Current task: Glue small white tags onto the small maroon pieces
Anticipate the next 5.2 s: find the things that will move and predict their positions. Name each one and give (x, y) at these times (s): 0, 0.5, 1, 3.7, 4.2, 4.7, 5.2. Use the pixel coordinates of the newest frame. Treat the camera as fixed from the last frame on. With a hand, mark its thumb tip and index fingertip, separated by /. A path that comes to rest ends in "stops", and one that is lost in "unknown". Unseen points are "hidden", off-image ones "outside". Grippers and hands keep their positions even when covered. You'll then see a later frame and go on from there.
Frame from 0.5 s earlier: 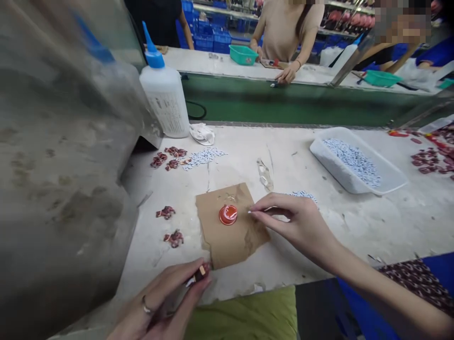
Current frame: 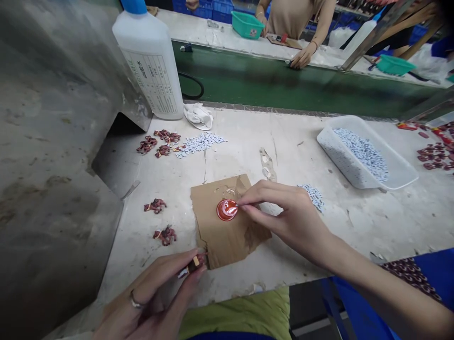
small maroon piece: (194, 263) (204, 260) (215, 254) (275, 128) stops
small white tag: (236, 205) (237, 206) (227, 246) hidden hidden hidden hidden
left hand: (193, 266)/(190, 258) (201, 258)/(199, 247) (215, 255)/(216, 246) unknown
right hand: (244, 206)/(238, 209) (246, 207)/(240, 210) (235, 253)/(231, 258) (300, 216)/(291, 221) (287, 232)/(281, 236) (293, 239)/(284, 235) (291, 231)/(283, 231)

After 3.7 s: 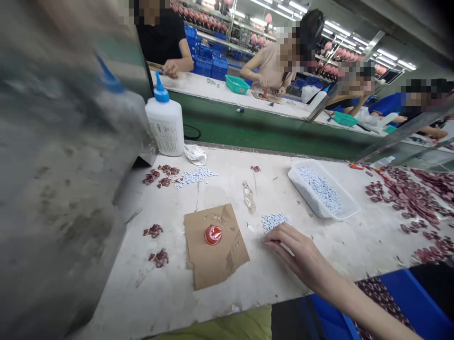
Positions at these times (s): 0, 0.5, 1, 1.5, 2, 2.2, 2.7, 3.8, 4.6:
small maroon piece: hidden hidden hidden outside (170, 276) (174, 279) (175, 273) (203, 265) (221, 218)
small white tag: hidden hidden (260, 260) (259, 253) (252, 248) (233, 239) (221, 232) (211, 264) hidden
right hand: (272, 241)/(266, 246) (263, 255)/(260, 260) (267, 261)/(262, 259) (266, 255)/(262, 255) (258, 246)/(254, 250) (237, 239)/(234, 241) (228, 234)/(222, 235) (219, 268)/(212, 271) (230, 221)/(227, 219)

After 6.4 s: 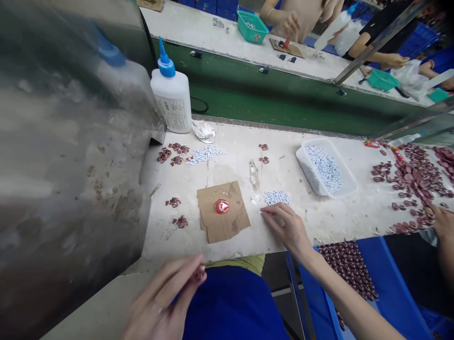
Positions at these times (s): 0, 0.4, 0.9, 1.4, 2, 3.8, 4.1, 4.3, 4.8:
small maroon piece: hidden (207, 245) (204, 235) (205, 235) (217, 242) (264, 165) stops
small white tag: hidden (256, 210) (231, 206) (229, 205) (223, 234) hidden hidden hidden hidden
right hand: (266, 214)/(261, 213) (259, 211)/(257, 213) (236, 208)/(230, 208) (233, 205)/(228, 207) (227, 238)/(226, 239) (271, 213)/(263, 212) (271, 215)/(264, 213) (269, 218)/(261, 218) (265, 214)/(264, 217)

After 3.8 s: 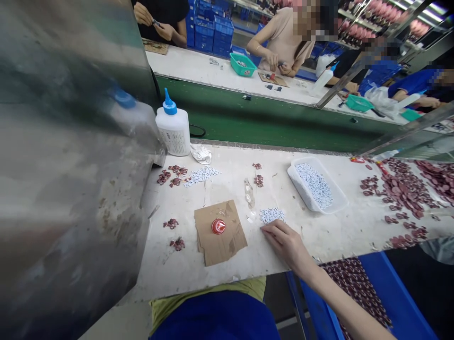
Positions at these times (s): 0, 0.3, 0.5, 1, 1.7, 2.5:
small maroon piece: hidden hidden hidden hidden (197, 255) (212, 261)
small white tag: hidden hidden hidden (260, 232) (225, 226) (225, 248)
right hand: (267, 232)/(260, 231) (267, 235)/(261, 232) (266, 238)/(259, 237) (262, 234)/(261, 236) (231, 228)/(225, 227) (230, 248)/(225, 248)

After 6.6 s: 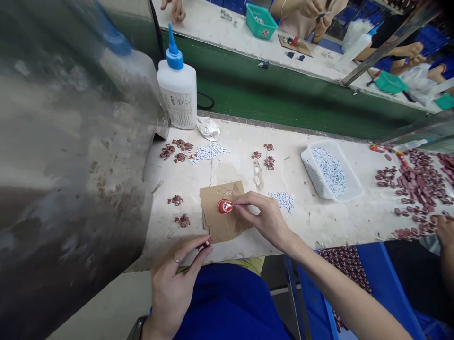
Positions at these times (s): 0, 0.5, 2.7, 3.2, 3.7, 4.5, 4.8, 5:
small maroon piece: (205, 245) (210, 238) (251, 144) stops
small white tag: hidden hidden hidden (268, 217) (264, 216) (253, 212) (236, 205) (232, 204)
right hand: (238, 207)/(232, 206) (241, 213)/(236, 213) (277, 206)/(272, 205) (275, 220)/(270, 218) (268, 218)/(264, 220) (259, 213)/(256, 214) (241, 208)/(236, 207) (238, 206)/(231, 206)

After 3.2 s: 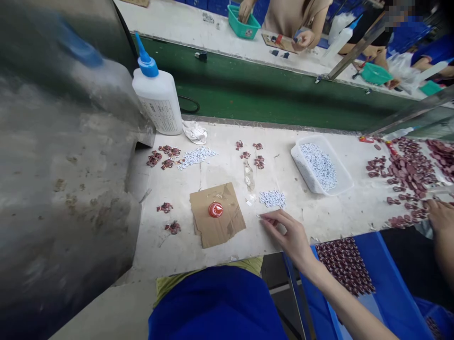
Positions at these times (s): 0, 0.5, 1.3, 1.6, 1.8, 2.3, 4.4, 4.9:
small maroon piece: hidden hidden (192, 233) (198, 237) (193, 237) (199, 240) (164, 207) (164, 207)
small white tag: (260, 217) (256, 217) (245, 214) (225, 209) (221, 208) (221, 208) hidden hidden
right hand: (266, 220)/(262, 218) (260, 218)/(257, 221) (250, 214)/(247, 216) (231, 211)/(225, 210) (227, 209)/(220, 210) (228, 211)/(221, 212) (246, 214)/(245, 216) (236, 214)/(236, 214)

